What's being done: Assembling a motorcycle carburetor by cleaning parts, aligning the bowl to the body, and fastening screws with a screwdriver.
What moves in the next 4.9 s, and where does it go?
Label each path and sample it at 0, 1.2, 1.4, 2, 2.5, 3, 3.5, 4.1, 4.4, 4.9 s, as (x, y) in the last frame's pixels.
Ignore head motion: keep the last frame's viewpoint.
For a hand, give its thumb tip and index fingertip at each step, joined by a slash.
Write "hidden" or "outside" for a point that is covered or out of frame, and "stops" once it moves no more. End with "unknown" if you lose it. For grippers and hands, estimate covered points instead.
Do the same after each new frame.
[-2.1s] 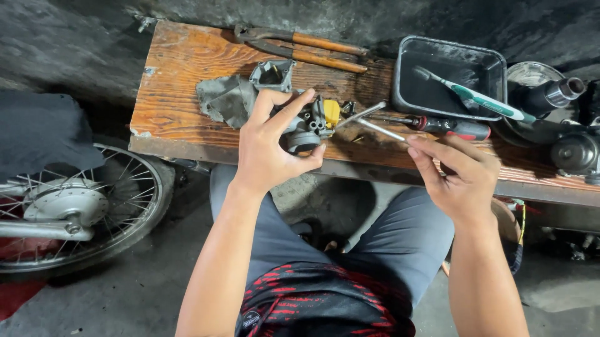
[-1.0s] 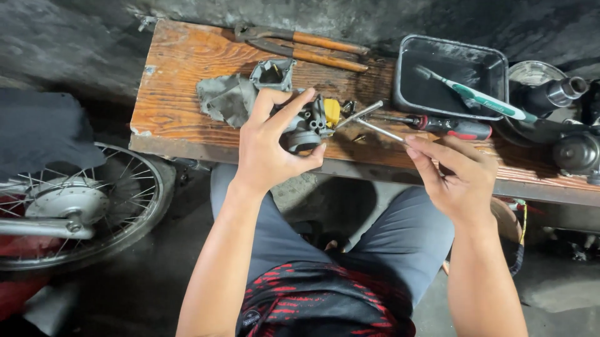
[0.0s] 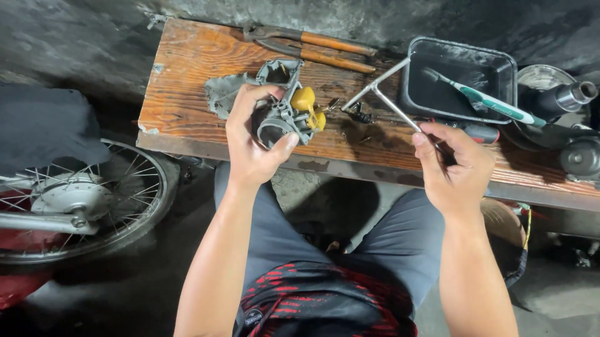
carburetor body with yellow floats: (284, 118) (312, 128) stops
silver T-handle wrench: (397, 110) (398, 132) (395, 135) (390, 137) (388, 138) (386, 140) (393, 136) (388, 138) (389, 137) (392, 134)
left hand: (296, 132)/(280, 96) (323, 149)/(317, 111) stops
right hand: (418, 137)/(423, 128) (427, 148)/(430, 140) (425, 149)/(427, 145) (420, 150)/(422, 147) (418, 152)/(420, 148) (414, 154)/(417, 149) (422, 152)/(425, 147) (418, 153)/(419, 148) (419, 151)/(422, 147) (421, 151)/(423, 144)

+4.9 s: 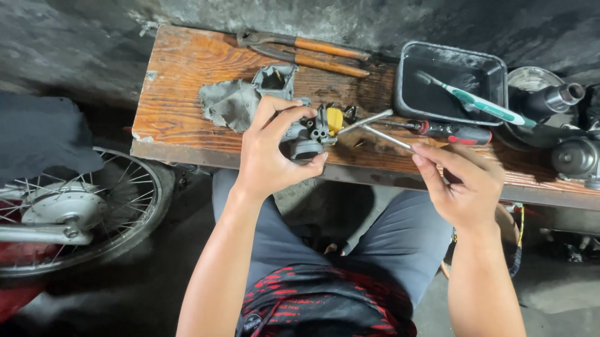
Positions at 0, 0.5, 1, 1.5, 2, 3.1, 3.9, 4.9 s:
carburetor body with yellow floats: (309, 131) (281, 126) (242, 113) (235, 106) (257, 114) (315, 138) (316, 143) (320, 149)
gray metal carburetor bowl: (275, 80) (275, 80) (275, 80) (275, 80) (289, 70) (366, 135) (354, 136) (346, 136)
silver T-handle wrench: (388, 138) (383, 94) (323, 41) (303, 40) (324, 48) stops
left hand: (322, 150)/(313, 115) (300, 150)/(271, 109) (232, 135)/(231, 102) (228, 128)/(217, 100) (272, 129)/(237, 104) (328, 148)/(316, 116) (338, 153)/(324, 112) (338, 179)/(320, 110)
right hand: (417, 154)/(419, 148) (408, 116)/(410, 111) (336, 48)/(336, 43) (314, 59)/(311, 53) (286, 90)/(296, 44) (360, 158)/(377, 110) (350, 159)/(361, 110) (353, 163)/(370, 113)

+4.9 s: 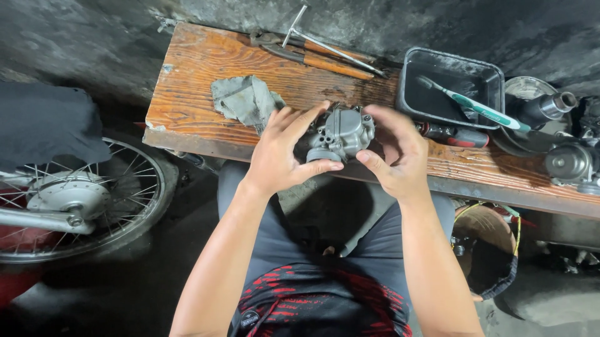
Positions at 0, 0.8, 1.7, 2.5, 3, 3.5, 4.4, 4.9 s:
carburetor body with yellow floats: (324, 140) (268, 94) (300, 108) (299, 109) (306, 110) (308, 112) stops
gray metal carburetor bowl: (350, 129) (260, 68) (302, 88) (305, 91) (323, 99) (327, 102) (325, 102) (331, 109)
small metal screw: hidden hidden hidden hidden (360, 108) (319, 124) hidden hidden
left hand: (340, 170)/(326, 103) (275, 110)/(235, 73) (312, 127)/(271, 89) (311, 130)/(270, 91) (321, 138)/(292, 93) (325, 139)/(301, 94) (321, 136)/(292, 96) (328, 138)/(305, 107)
right hand: (356, 155)/(373, 109) (437, 126)/(426, 124) (364, 104)/(362, 101) (355, 109)/(355, 103) (362, 104)/(363, 102) (328, 124)/(326, 119) (372, 105)/(375, 100) (359, 90)/(356, 79)

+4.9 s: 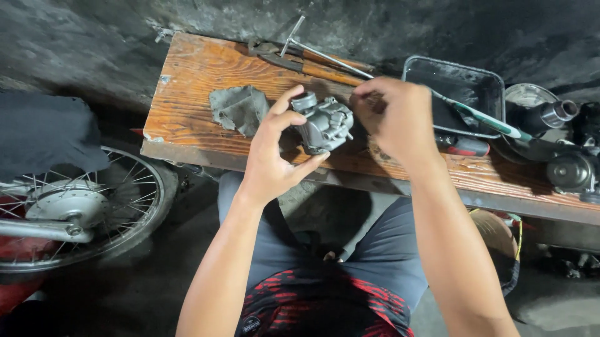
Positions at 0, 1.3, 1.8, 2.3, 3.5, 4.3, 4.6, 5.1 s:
gray metal carburetor bowl: (330, 123) (329, 127) (332, 128) (326, 117) (337, 126) (341, 128) (342, 123) (345, 121)
black and red screwdriver handle: (460, 145) (460, 145) (460, 145) (449, 137) (430, 174) (428, 169) (450, 170) (433, 189)
reversible steel screwdriver shaft: (376, 133) (376, 133) (376, 133) (394, 127) (377, 161) (374, 155) (408, 142) (395, 150)
left hand: (327, 151)/(304, 121) (328, 150)/(306, 121) (329, 153)/(311, 123) (324, 147)/(301, 112) (318, 158)/(328, 114) (321, 157)/(334, 112) (322, 155)/(338, 107) (385, 176)/(398, 164)
right hand: (359, 101)/(355, 90) (336, 103)/(340, 95) (343, 103)/(345, 97) (445, 143)/(448, 136) (413, 174)/(415, 158) (409, 169)/(411, 154) (437, 171)/(442, 158) (414, 188)/(418, 175)

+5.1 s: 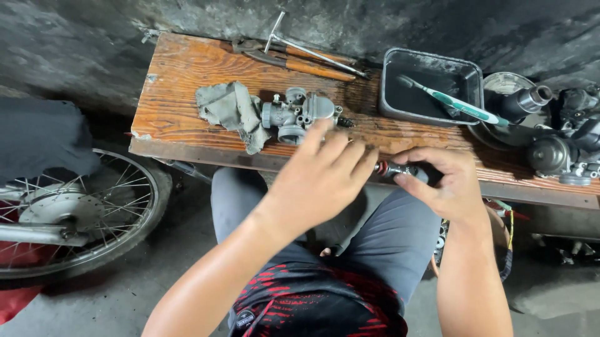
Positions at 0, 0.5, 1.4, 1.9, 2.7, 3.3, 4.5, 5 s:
black and red screwdriver handle: (409, 173) (463, 163) (391, 172) (396, 181) (400, 181) (416, 166) (408, 140) (413, 134)
reversible steel screwdriver shaft: (351, 132) (304, 137) (315, 147) (319, 167) (324, 168) (353, 153) (346, 134) (346, 132)
left hand: (361, 161)/(373, 149) (283, 141)/(294, 130) (330, 151)/(328, 139) (332, 169)/(333, 157) (339, 170)/(337, 159) (338, 162)/(337, 158) (320, 129)/(317, 109) (321, 129)/(318, 110)
right hand: (395, 175)/(398, 162) (446, 165)/(451, 149) (374, 172)/(380, 158) (376, 185)/(379, 170) (378, 190)/(384, 169) (394, 171)/(399, 155) (388, 151)/(393, 136) (430, 135)/(429, 128)

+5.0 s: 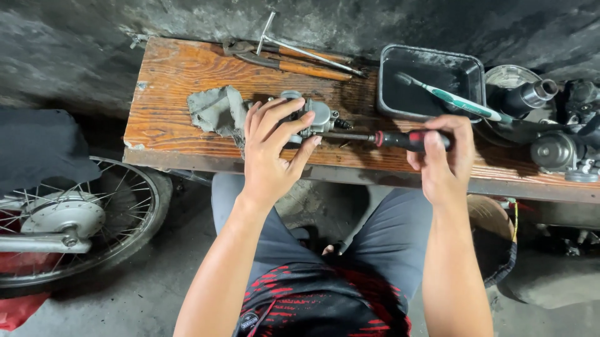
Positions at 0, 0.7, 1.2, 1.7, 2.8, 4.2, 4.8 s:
right hand: (432, 138)/(431, 130) (447, 137)/(438, 128) (456, 155)/(445, 124) (444, 135)/(426, 128) (453, 135)/(423, 145) (449, 138)/(423, 132) (444, 147)/(434, 120)

